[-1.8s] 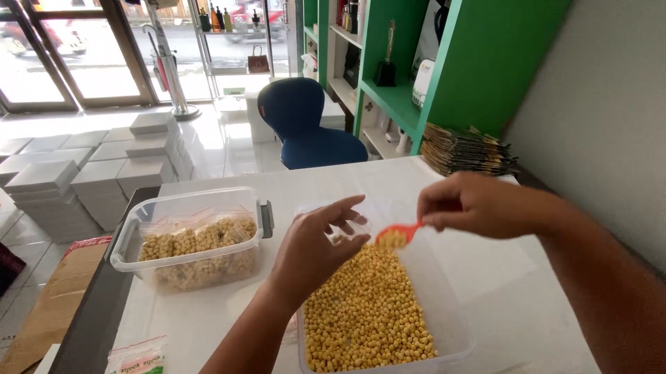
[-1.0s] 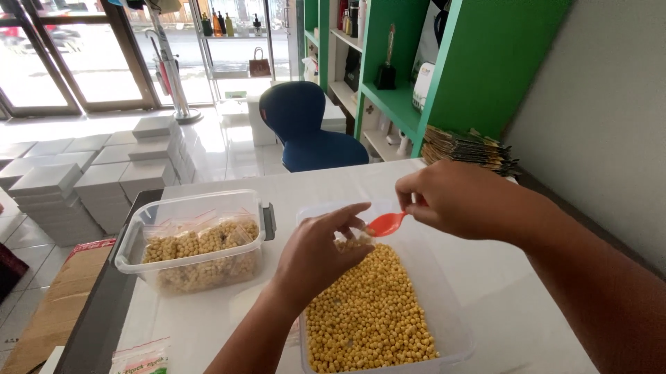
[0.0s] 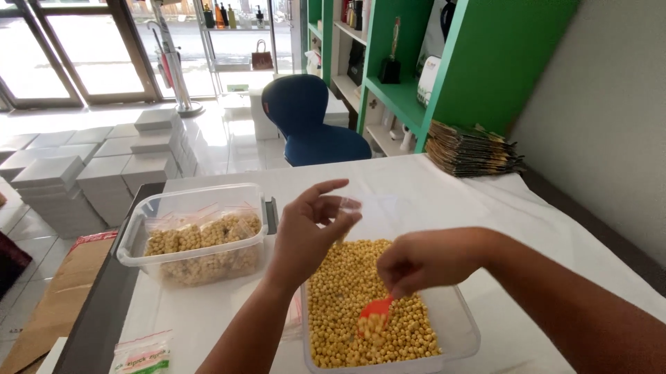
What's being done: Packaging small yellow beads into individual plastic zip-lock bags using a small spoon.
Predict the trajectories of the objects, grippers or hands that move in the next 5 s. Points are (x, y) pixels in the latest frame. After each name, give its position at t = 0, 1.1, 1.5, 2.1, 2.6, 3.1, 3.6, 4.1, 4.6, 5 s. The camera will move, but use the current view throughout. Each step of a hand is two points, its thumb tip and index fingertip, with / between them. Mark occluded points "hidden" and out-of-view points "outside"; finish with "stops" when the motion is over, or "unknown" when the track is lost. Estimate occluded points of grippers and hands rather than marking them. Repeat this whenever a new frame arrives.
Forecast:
small orange plastic spoon: (386, 303) (402, 210) (402, 210) (363, 312) stops
small clear zip-lock bag: (347, 219) (356, 235) (356, 234) (359, 243) (362, 225) (363, 225) (359, 231) (356, 231) (351, 232) hidden
left hand: (362, 216)/(350, 181) (367, 243)/(370, 197) (368, 240)/(370, 196) (371, 231)/(361, 211) (350, 215)/(351, 206) (351, 214)/(352, 210) (352, 217)/(355, 217) (355, 216)/(352, 210) (353, 220)/(346, 218) (186, 220)/(173, 195)
right hand: (394, 295)/(395, 295) (411, 204)/(414, 209) (411, 205)/(413, 208) (362, 261)/(375, 241) (363, 224)/(365, 214) (374, 208)/(373, 215) (366, 218)/(368, 221) (365, 218)/(368, 225) (359, 214)/(363, 219) (344, 277)/(347, 274)

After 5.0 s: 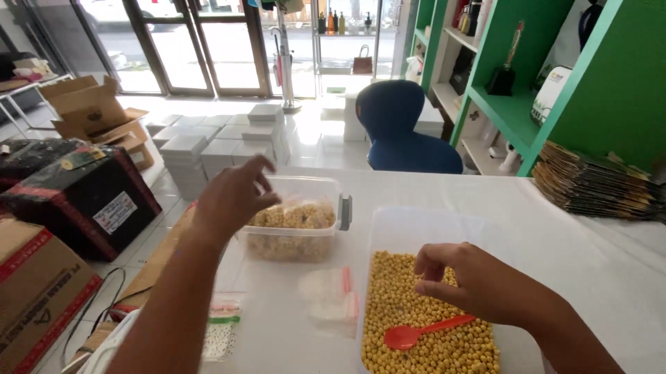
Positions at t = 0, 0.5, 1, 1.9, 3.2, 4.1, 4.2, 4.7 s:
small clear zip-lock bag: hidden hidden (309, 283) (438, 214) (443, 238) (454, 236) (454, 238) (449, 245)
left hand: (279, 200)/(273, 177) (318, 297)/(322, 278) (308, 278)/(310, 279) (425, 207)/(431, 197) (443, 234)/(440, 244) (460, 255)/(462, 219) (462, 257)/(468, 226) (454, 255)/(468, 240)
right hand: (413, 288)/(417, 286) (414, 295)/(422, 298) (417, 294)/(425, 297) (456, 225)/(449, 225) (438, 237)/(448, 255) (454, 234)/(464, 247) (454, 234)/(467, 248) (448, 237)/(461, 250)

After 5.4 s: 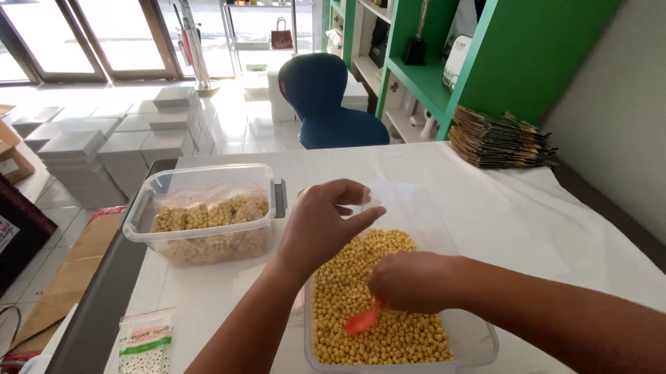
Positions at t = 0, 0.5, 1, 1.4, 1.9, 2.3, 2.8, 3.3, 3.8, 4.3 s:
small orange plastic spoon: (377, 311) (383, 328) (375, 328) (388, 293) (436, 214) (421, 207) (423, 199) (395, 295) (392, 316) (439, 223)
small clear zip-lock bag: (369, 204) (369, 207) (370, 209) (371, 210) (370, 219) (371, 226) (371, 222) (366, 205) (374, 208) (368, 224)
left hand: (385, 211)/(369, 196) (385, 213)/(370, 199) (385, 214)/(370, 199) (383, 220)/(372, 196) (381, 233)/(378, 207) (382, 236)/(381, 213) (388, 234)/(380, 216) (377, 202)/(373, 185) (386, 215)/(380, 202) (383, 233)/(381, 208)
right hand: (403, 297)/(402, 304) (399, 317)/(403, 324) (379, 322)/(383, 335) (397, 276)/(385, 284) (454, 205)/(453, 220) (436, 205)/(437, 210) (431, 196)/(449, 208) (402, 280)/(414, 289) (398, 303)/(406, 308) (450, 211)/(446, 222)

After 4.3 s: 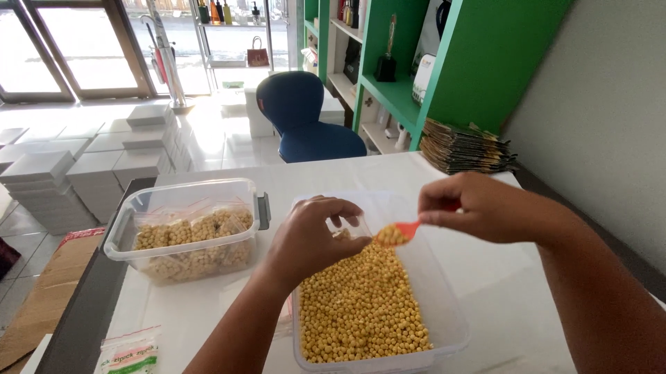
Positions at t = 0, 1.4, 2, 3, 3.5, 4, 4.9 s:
small orange plastic spoon: (413, 225) (375, 292) (387, 282) (397, 207) (396, 282) (379, 326) (379, 326)
small clear zip-lock bag: (350, 231) (350, 218) (352, 219) (351, 230) (352, 224) (349, 237) (361, 218)
left hand: (364, 238)/(361, 215) (364, 211)/(356, 201) (365, 225)/(356, 211) (362, 242)/(357, 223) (364, 228)/(355, 218) (365, 221)/(346, 218) (349, 205)/(350, 208)
right hand: (422, 214)/(420, 225) (379, 279)/(382, 284) (394, 269)/(394, 269) (411, 206)/(410, 208) (404, 270)/(405, 271) (355, 234)/(361, 229) (378, 205)/(374, 213)

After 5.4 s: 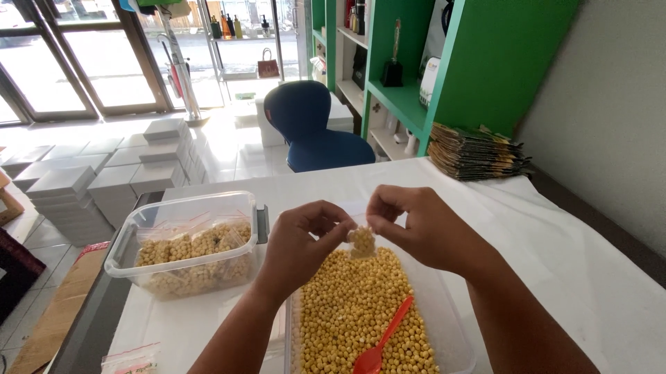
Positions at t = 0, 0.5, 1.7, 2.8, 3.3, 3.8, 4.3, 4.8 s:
small clear zip-lock bag: hidden hidden hidden (319, 223) (366, 213) (360, 223) stops
left hand: (351, 224)/(352, 221) (354, 227)/(354, 227) (191, 214)/(162, 180) (296, 223)/(302, 222) (329, 188)/(301, 147) (362, 216)/(359, 216) (361, 219)/(355, 219) (351, 223)/(354, 231)
right hand: (367, 220)/(369, 225) (359, 231)/(362, 234) (342, 280)/(350, 271) (343, 249)/(337, 212) (371, 214)/(373, 219) (352, 221)/(364, 232) (357, 220)/(363, 238) (358, 224)/(362, 239)

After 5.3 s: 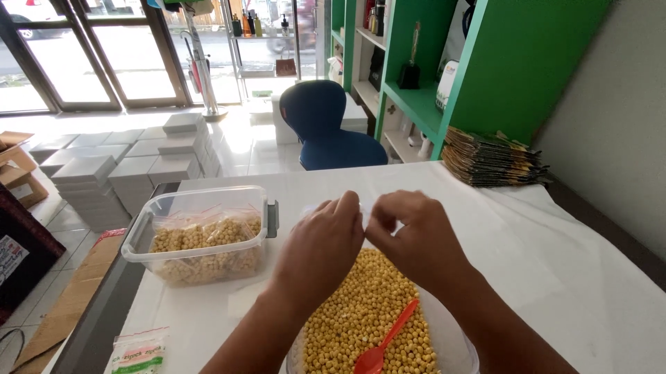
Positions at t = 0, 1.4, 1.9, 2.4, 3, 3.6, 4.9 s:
small orange plastic spoon: (385, 341) (385, 341) (385, 341) (380, 358) (375, 349) (397, 296) (433, 200)
small clear zip-lock bag: (363, 220) (375, 235) (365, 223) (360, 221) (362, 221) (366, 222) (358, 232)
left hand: (355, 217)/(357, 225) (383, 244)/(391, 222) (375, 228)/(371, 213) (370, 220)/(368, 205) (372, 220)/(370, 205) (379, 230)/(374, 211) (370, 219)/(366, 216)
right hand: (365, 215)/(373, 234) (376, 215)/(391, 239) (380, 267)/(387, 277) (403, 342)/(408, 347) (387, 333)/(392, 343) (408, 285)/(410, 288) (452, 206)/(471, 217)

